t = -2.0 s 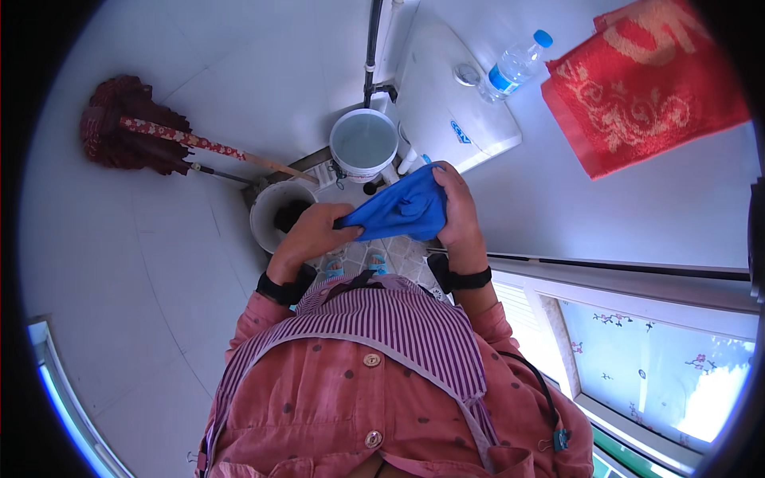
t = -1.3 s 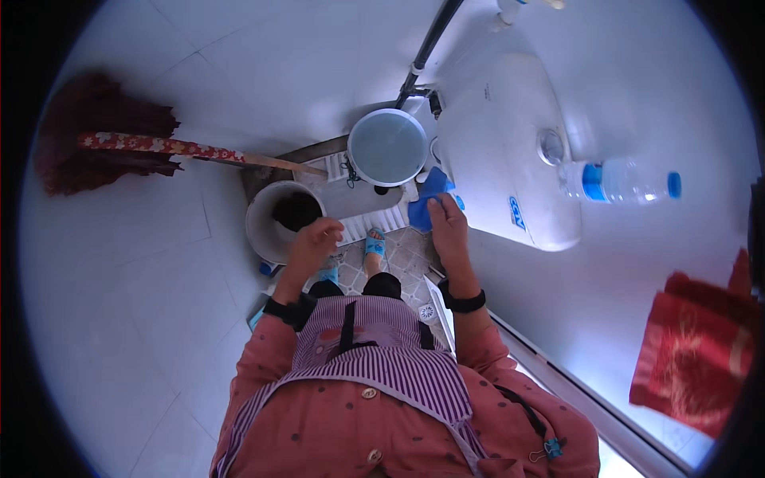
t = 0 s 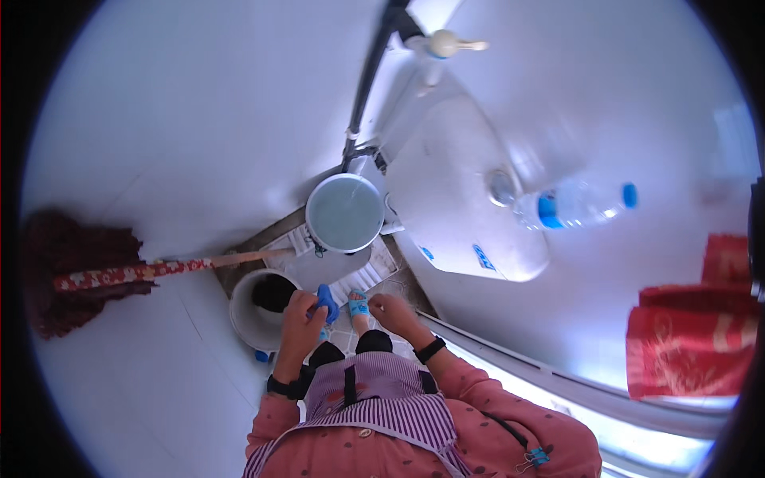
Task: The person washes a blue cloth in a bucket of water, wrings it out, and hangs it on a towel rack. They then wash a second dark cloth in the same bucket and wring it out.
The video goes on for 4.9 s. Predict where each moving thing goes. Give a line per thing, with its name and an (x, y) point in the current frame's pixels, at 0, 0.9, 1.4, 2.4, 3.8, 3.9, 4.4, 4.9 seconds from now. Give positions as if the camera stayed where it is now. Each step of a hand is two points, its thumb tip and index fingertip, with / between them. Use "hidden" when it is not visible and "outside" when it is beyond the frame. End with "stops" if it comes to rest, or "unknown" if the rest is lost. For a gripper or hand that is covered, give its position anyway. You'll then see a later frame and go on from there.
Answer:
blue cloth: (325, 302) (430, 409) (474, 453) (505, 473) (483, 460) (482, 459) (469, 466) (438, 461)
blue plastic water ladle: hidden hidden hidden outside outside outside (553, 466) (524, 437)
left hand: (325, 309)/(317, 304) (436, 405)/(431, 397) (484, 444)/(484, 439) (514, 470)/(515, 466) (487, 458)/(489, 453) (485, 458)/(487, 452) (469, 467)/(469, 459) (434, 463)/(433, 452)
right hand: (371, 308)/(373, 305) (398, 450)/(394, 447) (440, 466)/(437, 463) outside outside outside outside/(521, 477) (509, 452)/(497, 449)

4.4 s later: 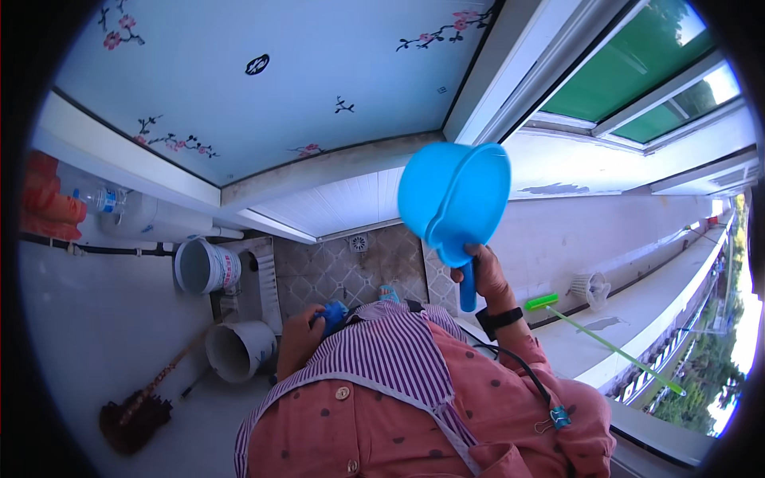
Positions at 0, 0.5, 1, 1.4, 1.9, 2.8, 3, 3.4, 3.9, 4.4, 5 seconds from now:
blue cloth: (332, 315) (283, 339) (240, 374) (240, 367) (250, 350) (253, 359) (257, 360) stops
blue plastic water ladle: (454, 198) (273, 246) (198, 306) (182, 273) (190, 273) (196, 327) (212, 353) (213, 375) (178, 279) (195, 273) (192, 295)
left hand: (320, 319)/(320, 309) (271, 345)/(271, 335) (236, 377)/(235, 371) (241, 375)/(244, 372) (250, 358)/(256, 355) (256, 363)/(259, 360) (260, 365)/(263, 362) stops
right hand: (467, 244)/(455, 255) (316, 266)/(319, 274) (228, 311)/(229, 305) (205, 272)/(201, 265) (207, 273)/(208, 270) (217, 313)/(220, 314) (227, 335)/(233, 339) (227, 348)/(233, 363) (204, 273)/(202, 266) (216, 271)/(215, 266) (219, 287)/(219, 286)

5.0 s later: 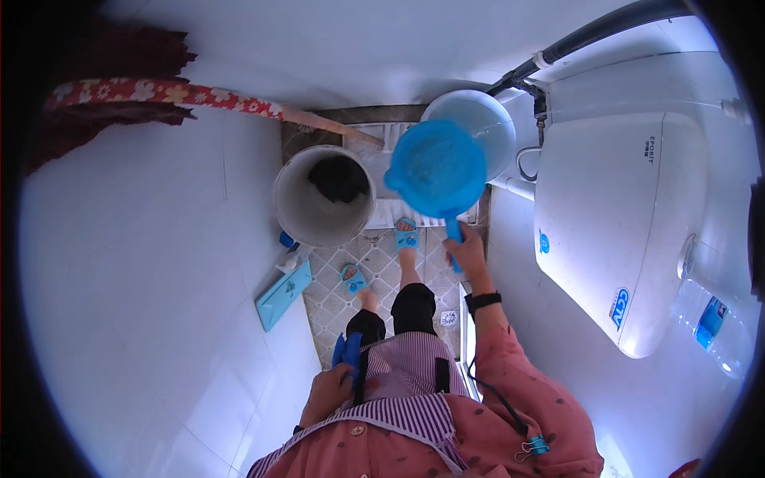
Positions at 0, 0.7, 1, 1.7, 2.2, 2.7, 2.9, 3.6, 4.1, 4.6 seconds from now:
blue plastic water ladle: (438, 168) (286, 230) (374, 186) (463, 142) (464, 141) (358, 209) (316, 232) (406, 159) (482, 138) (466, 140)
right hand: (447, 240)/(446, 228) (331, 273)/(302, 280) (401, 261)/(388, 254) (453, 172)/(454, 173) (450, 203)/(452, 199) (383, 282)/(381, 273) (345, 285)/(340, 284) (417, 237)/(412, 229) (470, 175)/(473, 175) (456, 183)/(459, 182)

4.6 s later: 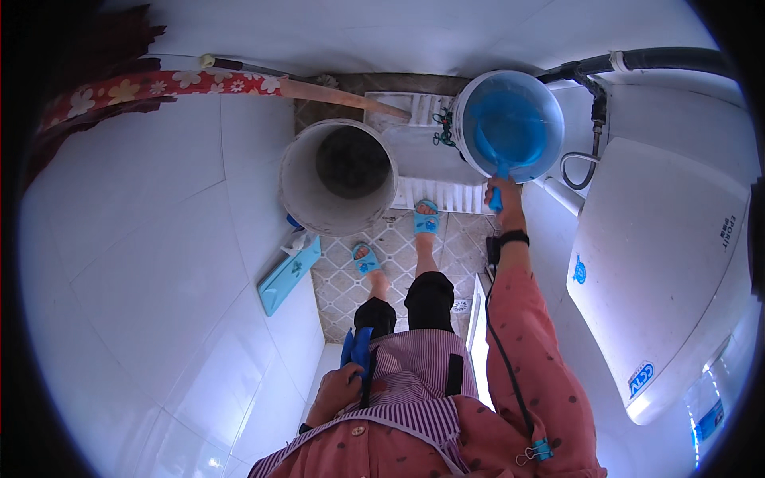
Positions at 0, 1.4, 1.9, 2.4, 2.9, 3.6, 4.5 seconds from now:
blue cloth: (356, 350) (339, 364) (354, 351) (365, 351) (357, 352) (333, 367) (366, 349)
blue plastic water ladle: (508, 129) (278, 233) (530, 136) (497, 116) (491, 147) (294, 224) (510, 127)
left hand: (358, 379)/(359, 370) (340, 388)/(343, 377) (354, 378)/(356, 368) (363, 379)/(364, 370) (357, 381)/(359, 371) (332, 389)/(333, 378) (353, 360)/(358, 350)
right hand: (490, 177)/(493, 176) (360, 325)/(332, 330) (519, 182)/(529, 178) (489, 154)/(489, 154) (482, 249)/(485, 236) (337, 288)/(307, 293) (464, 234)/(457, 227)

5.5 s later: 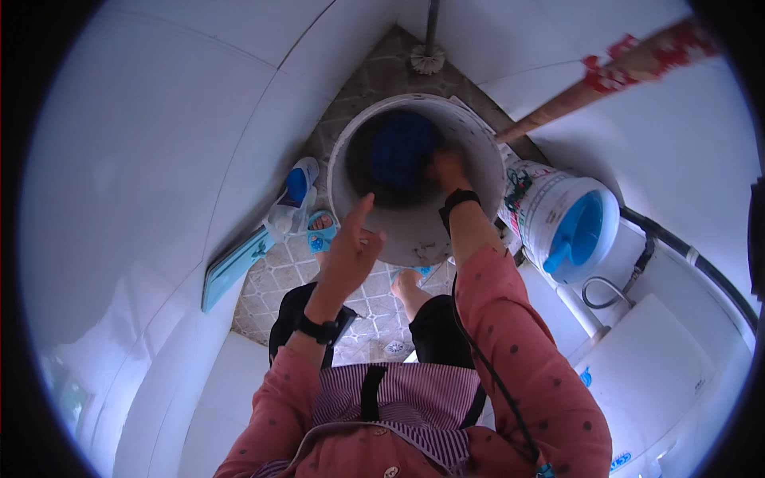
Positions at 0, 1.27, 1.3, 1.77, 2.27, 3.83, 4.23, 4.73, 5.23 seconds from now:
blue cloth: (400, 149) (396, 192) (397, 177) (396, 142) (389, 187) (411, 159) (401, 160) (388, 184) (402, 147)
left hand: (381, 237)/(369, 198) (389, 176)/(379, 165) (385, 174)/(371, 158) (389, 192)/(368, 161) (385, 175)/(374, 176) (395, 201)/(380, 167) (395, 195)/(373, 166) (373, 170)/(383, 164) (389, 182)/(389, 169)
right hand: (423, 159)/(428, 153) (410, 169)/(415, 170) (420, 163)/(424, 164) (400, 157)/(404, 155) (398, 195)/(404, 205) (432, 155)/(439, 152) (408, 148)/(413, 143) (362, 195)/(372, 210) (422, 144)/(420, 138)

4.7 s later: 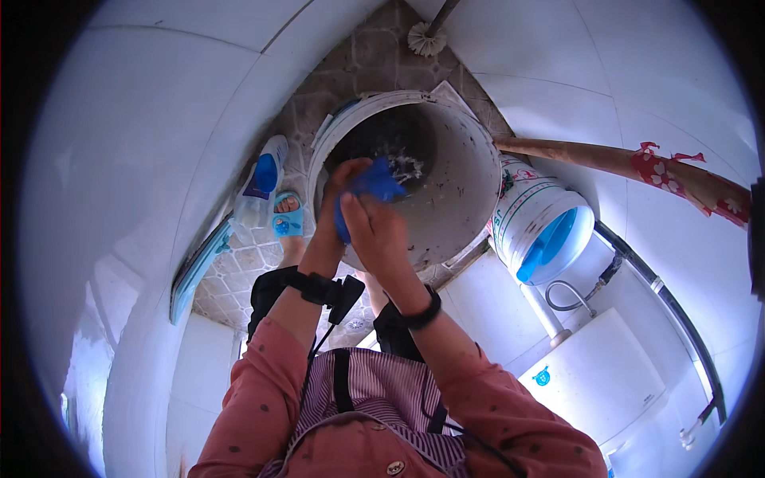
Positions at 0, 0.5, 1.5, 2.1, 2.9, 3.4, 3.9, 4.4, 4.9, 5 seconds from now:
blue cloth: (373, 186) (386, 135) (378, 170) (352, 165) (368, 136) (365, 202) (378, 152) (385, 129) (401, 185) (402, 232)
left hand: (357, 167)/(366, 157) (374, 184)/(375, 168) (360, 167)/(346, 159) (335, 173)/(349, 166) (377, 188)/(356, 150) (351, 168)/(359, 166) (366, 174)/(359, 152) (375, 195)/(368, 160) (371, 183)/(379, 184) (384, 192)/(396, 192)
right hand: (346, 202)/(356, 217) (408, 135)/(407, 127) (393, 191)/(387, 186) (341, 167)/(351, 182) (381, 131)/(392, 121) (352, 250)/(347, 248) (405, 130)/(402, 125) (386, 144)/(387, 137) (432, 237)/(426, 220) (438, 277)/(431, 257)

